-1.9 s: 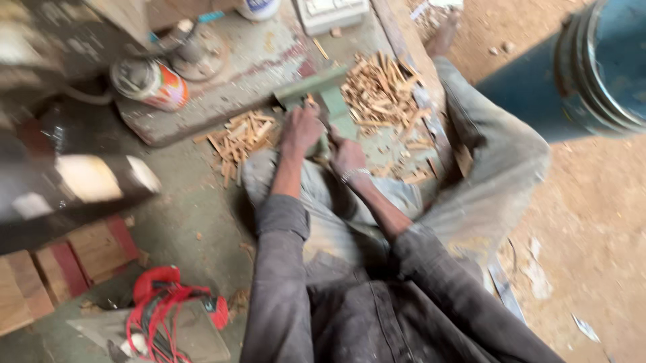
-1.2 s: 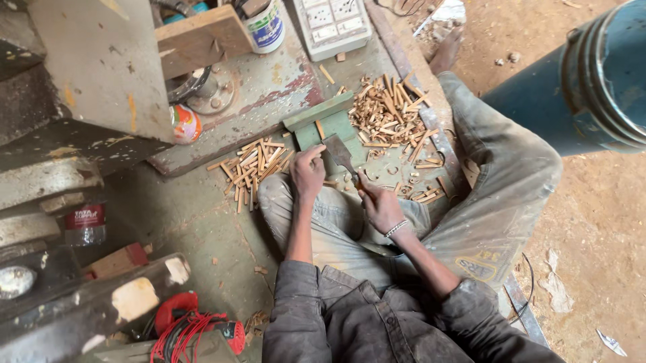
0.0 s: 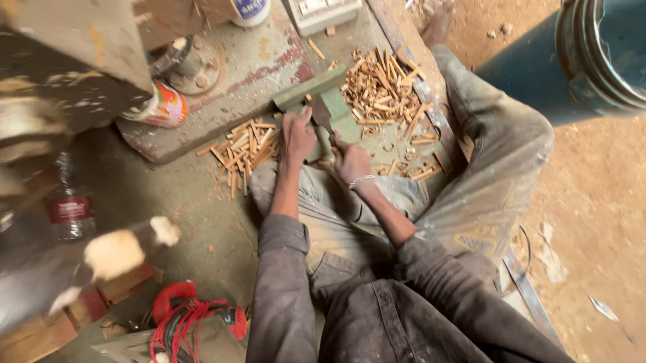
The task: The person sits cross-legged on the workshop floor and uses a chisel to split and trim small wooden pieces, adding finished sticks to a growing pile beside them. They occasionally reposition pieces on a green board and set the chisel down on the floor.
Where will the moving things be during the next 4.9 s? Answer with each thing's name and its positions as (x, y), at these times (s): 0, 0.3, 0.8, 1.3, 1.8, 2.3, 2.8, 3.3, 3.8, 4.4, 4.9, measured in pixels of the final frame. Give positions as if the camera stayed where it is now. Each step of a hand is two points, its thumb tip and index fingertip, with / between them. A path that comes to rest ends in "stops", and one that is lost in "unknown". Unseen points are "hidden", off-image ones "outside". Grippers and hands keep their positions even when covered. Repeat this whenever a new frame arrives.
wide chisel with yellow handle: (328, 126) (354, 130) (357, 144) (338, 150) (335, 143) (332, 133) (373, 144) (346, 150) (342, 150) (341, 146) (329, 131)
small wooden stick: (308, 99) (314, 111) (313, 111) (310, 98) (310, 98) (310, 98) (316, 108) (315, 108) (312, 101) stops
left hand: (307, 124)/(308, 104) (302, 116)/(311, 102) (312, 106)/(307, 109) (328, 135)/(321, 131) (334, 134)/(320, 123) (301, 121)/(301, 108) (313, 115)/(309, 120) (308, 107)/(306, 111) (331, 139)/(326, 131) (332, 137)/(324, 126) (323, 115)/(316, 103)
right hand: (333, 142)/(332, 127) (365, 145)/(360, 131) (369, 167)/(368, 148) (351, 175)/(347, 157) (347, 170)/(343, 150) (345, 148)/(344, 130) (382, 166)/(381, 148) (359, 175)/(357, 152) (356, 173)/(353, 151) (353, 170)/(348, 151) (332, 145)/(330, 128)

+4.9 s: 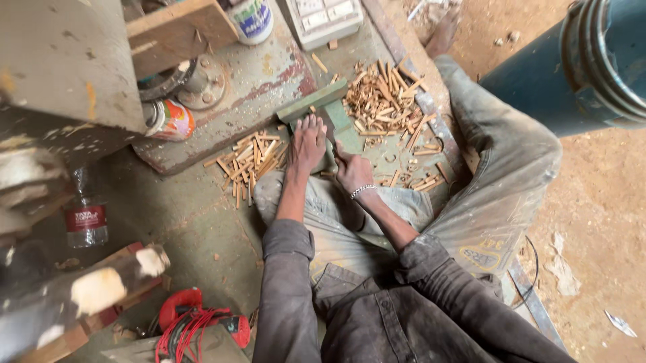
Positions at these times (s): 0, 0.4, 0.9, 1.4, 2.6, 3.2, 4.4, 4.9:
wide chisel with yellow handle: (333, 142) (361, 147) (373, 157) (372, 159) (328, 162) (329, 160) (349, 163) (349, 160)
small wooden stick: (313, 110) (313, 110) (327, 121) (328, 141) hidden hidden hidden hidden
left hand: (327, 126)/(320, 114) (308, 121)/(306, 116) (325, 133)/(317, 118) (325, 150)/(323, 141) (375, 104)/(387, 87) (374, 111)/(375, 96) (330, 147)/(325, 140) (344, 155)/(333, 145)
right hand: (336, 156)/(334, 139) (368, 165)/(367, 147) (383, 183)/(384, 164) (381, 185)/(382, 167) (361, 204)/(357, 184) (358, 203)/(356, 179) (362, 188)/(360, 165) (359, 186)/(357, 166)

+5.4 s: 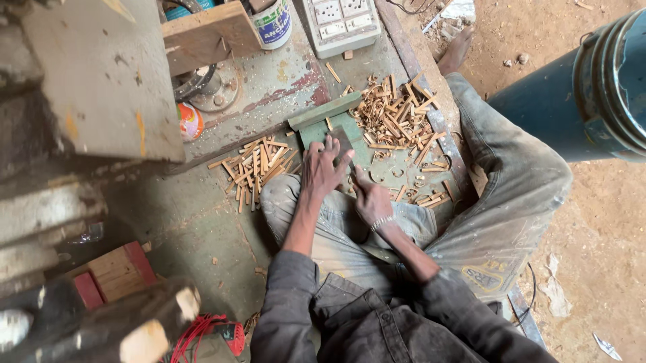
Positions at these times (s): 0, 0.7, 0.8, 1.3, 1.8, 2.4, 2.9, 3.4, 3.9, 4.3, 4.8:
wide chisel with yellow handle: (351, 162) (365, 153) (374, 159) (358, 167) (353, 170) (355, 172) (353, 164) (346, 151) (406, 172) (397, 171) (377, 182)
small wooden stick: (329, 124) (329, 124) (330, 128) (328, 129) (329, 127) (329, 127) (329, 127) (329, 127) (328, 126) (298, 146) hidden
left hand: (352, 153)/(335, 140) (322, 131)/(318, 124) (330, 126)/(326, 123) (323, 128)/(324, 131) (341, 162)/(337, 150) (343, 165)/(336, 151) (341, 159)/(334, 142) (331, 144)/(329, 126) (333, 132)/(325, 129) (300, 145)/(297, 139) (321, 131)/(319, 123)
right hand: (355, 184)/(354, 166) (372, 169)/(370, 152) (380, 178)/(378, 160) (367, 193)/(368, 173) (362, 196)/(361, 185) (364, 196)/(363, 185) (359, 190)/(357, 170) (350, 165)/(349, 156) (410, 196)/(414, 176) (403, 198)/(406, 179) (385, 208)/(388, 187)

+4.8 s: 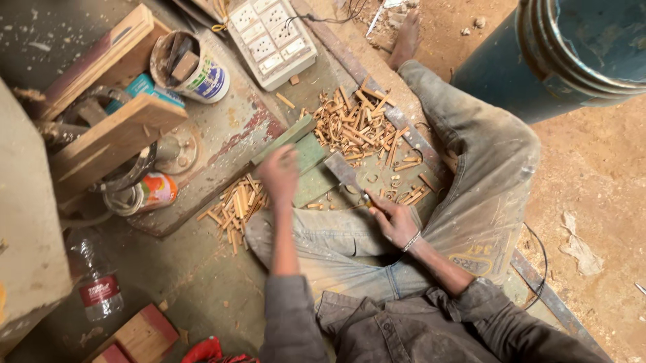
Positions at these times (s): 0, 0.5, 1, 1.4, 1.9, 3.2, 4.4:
wide chisel with yellow handle: (357, 188) (365, 206) (355, 186) (362, 181) (340, 184) (325, 164) (336, 180)
small wooden stick: hidden hidden (330, 128) (302, 152) (297, 146) stops
left hand: (292, 154)/(289, 147) (371, 97)/(373, 95) (332, 127)/(324, 122) (301, 142)/(297, 143) (307, 162)/(305, 160) (317, 154)/(307, 147) (302, 149)/(301, 147)
right hand: (372, 211)/(369, 190) (370, 217)/(365, 194) (372, 214)/(369, 193) (376, 207)/(373, 184) (356, 205)/(351, 184) (334, 183)/(328, 167) (349, 199)/(344, 179)

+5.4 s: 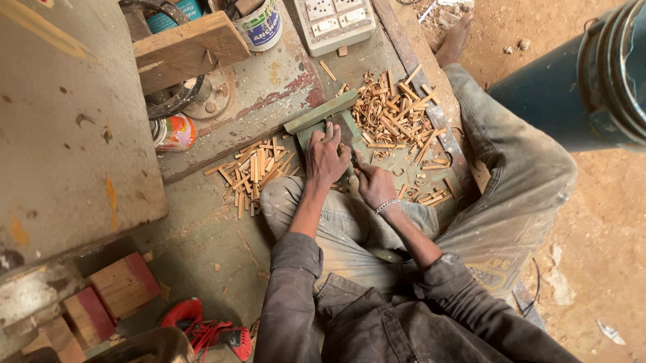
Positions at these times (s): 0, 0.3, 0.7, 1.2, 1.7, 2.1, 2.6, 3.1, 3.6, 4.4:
wide chisel with yellow handle: (351, 151) (361, 165) (358, 162) (351, 150) (384, 157) (375, 183) (366, 191) (364, 201) (373, 181) (353, 168)
small wooden stick: hidden hidden hidden hidden hidden hidden hidden (398, 119) (322, 129) (327, 126)
left hand: (343, 143)/(335, 122) (354, 159)/(344, 141) (353, 159)/(344, 141) (345, 149)/(338, 128) (323, 136)/(332, 118) (281, 155)/(279, 151) (392, 116)/(395, 106) (398, 116)/(395, 109) (316, 121)/(315, 121) (343, 158)/(334, 148)
right hand: (358, 169)/(357, 152) (369, 189)/(367, 167) (365, 188)/(365, 183) (357, 177)/(356, 160) (392, 180)/(392, 162) (387, 210)/(387, 188) (376, 216)/(375, 194) (373, 217)/(371, 198) (385, 208)/(383, 186) (362, 193)/(359, 175)

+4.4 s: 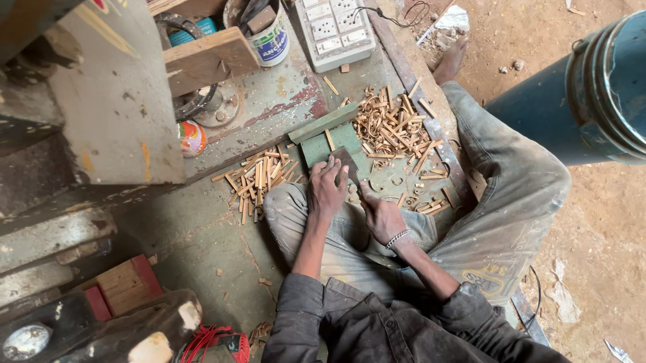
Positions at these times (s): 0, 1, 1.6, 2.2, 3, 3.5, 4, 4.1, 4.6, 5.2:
wide chisel with yellow handle: (354, 178) (351, 165) (354, 151) (367, 175) (355, 175) (354, 176) (346, 160) (343, 158) (373, 171) (370, 178)
left hand: (345, 169)/(337, 160) (345, 156)/(337, 143) (321, 137)/(319, 126) (327, 132)/(322, 137) (357, 177)/(345, 163) (356, 175)/(344, 162) (350, 159)/(339, 148) (349, 153)/(337, 142) (323, 138)/(318, 135) (329, 153)/(326, 146)
right hand: (363, 203)/(360, 186) (353, 185)/(351, 173) (357, 166)/(354, 152) (377, 200)/(376, 179) (363, 203)/(361, 190) (360, 202)/(359, 194) (348, 179)/(345, 169) (344, 172)/(342, 166) (380, 195)/(380, 177) (380, 205)/(380, 185)

